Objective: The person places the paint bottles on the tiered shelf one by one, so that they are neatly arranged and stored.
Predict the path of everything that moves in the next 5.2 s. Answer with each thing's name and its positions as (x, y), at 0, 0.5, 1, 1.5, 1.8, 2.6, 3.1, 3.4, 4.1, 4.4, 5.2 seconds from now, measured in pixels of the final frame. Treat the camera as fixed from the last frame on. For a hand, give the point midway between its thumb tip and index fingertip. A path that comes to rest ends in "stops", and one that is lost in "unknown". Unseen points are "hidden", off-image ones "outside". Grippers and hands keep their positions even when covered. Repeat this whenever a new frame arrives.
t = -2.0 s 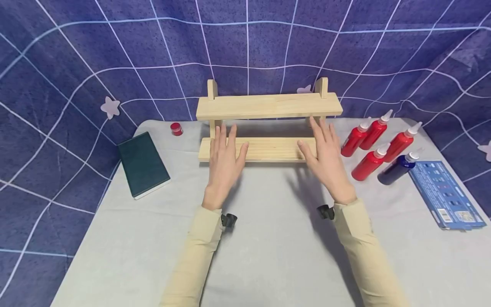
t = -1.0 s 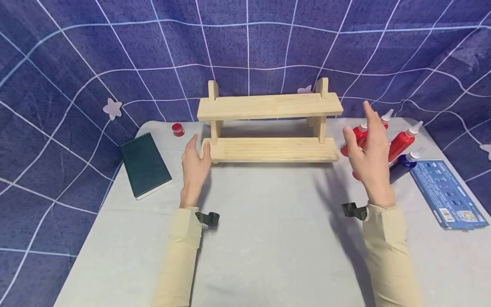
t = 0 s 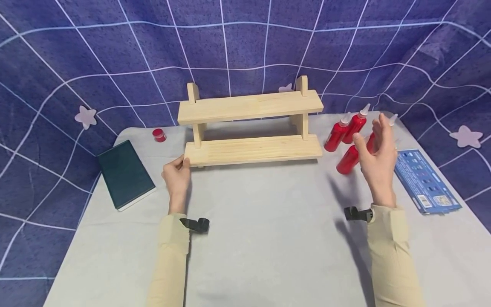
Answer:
red paint bottle: (349, 159) (349, 159) (350, 157) (350, 157) (348, 157) (325, 136) (308, 132) (303, 132) (304, 132) stops
right hand: (363, 124) (358, 135) (351, 144) (345, 153) (343, 152) (322, 133) (306, 129) (301, 130) (300, 131) (306, 128) (361, 119)

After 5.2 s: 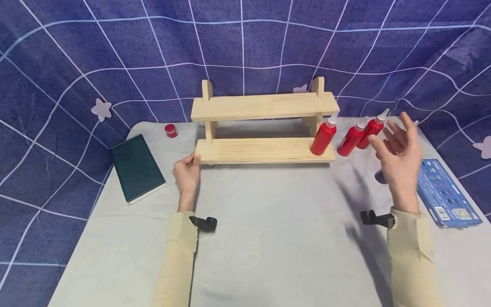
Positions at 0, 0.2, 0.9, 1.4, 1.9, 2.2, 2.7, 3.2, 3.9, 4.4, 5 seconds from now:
dark blue paint bottle: (381, 177) (381, 177) (381, 177) (395, 169) (394, 168) (394, 166) (388, 153) (370, 144) (330, 138) (304, 137) (297, 138)
right hand: (380, 126) (405, 126) (408, 149) (388, 162) (383, 165) (384, 162) (378, 148) (357, 141) (316, 136) (292, 136) (288, 135)

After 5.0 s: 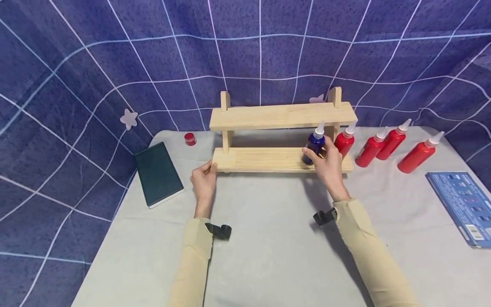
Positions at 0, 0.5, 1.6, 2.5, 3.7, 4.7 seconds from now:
red paint bottle: (370, 150) (370, 150) (370, 150) (370, 150) (369, 150) (385, 142)
right hand: (304, 143) (303, 144) (333, 122) (390, 128) (359, 146) (378, 135)

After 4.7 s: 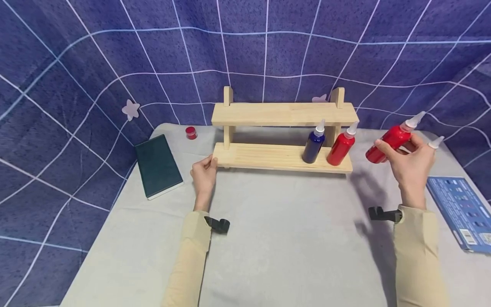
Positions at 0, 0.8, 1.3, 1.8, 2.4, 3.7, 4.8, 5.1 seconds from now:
red paint bottle: (389, 142) (373, 138) (320, 148) (295, 148) (288, 147) stops
right hand: (380, 136) (360, 133) (309, 144) (284, 145) (278, 143) (304, 122) (421, 126) (440, 138)

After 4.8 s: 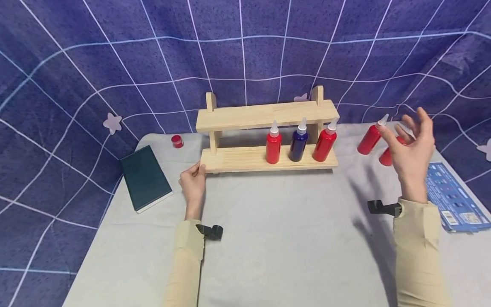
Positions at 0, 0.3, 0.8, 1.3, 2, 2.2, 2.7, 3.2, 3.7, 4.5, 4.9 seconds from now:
orange-red paint bottle: (391, 153) (391, 153) (395, 149) (393, 149) (397, 143) (398, 138) (391, 131) (370, 134) (341, 136) (285, 148) (264, 151)
right hand: (393, 118) (413, 128) (401, 138) (387, 144) (392, 139) (392, 134) (381, 127) (361, 129) (329, 135) (274, 149) (253, 152)

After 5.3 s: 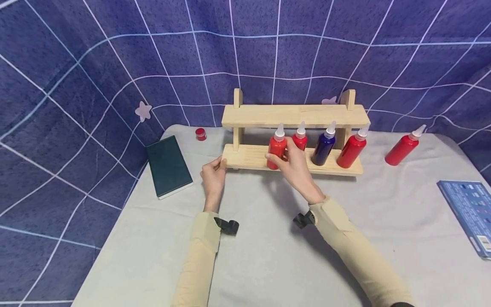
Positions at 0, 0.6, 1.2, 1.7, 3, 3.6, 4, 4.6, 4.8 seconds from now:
right hand: (266, 150) (262, 142) (262, 142) (263, 134) (399, 106) (419, 132) (408, 138) (397, 141) (401, 138)

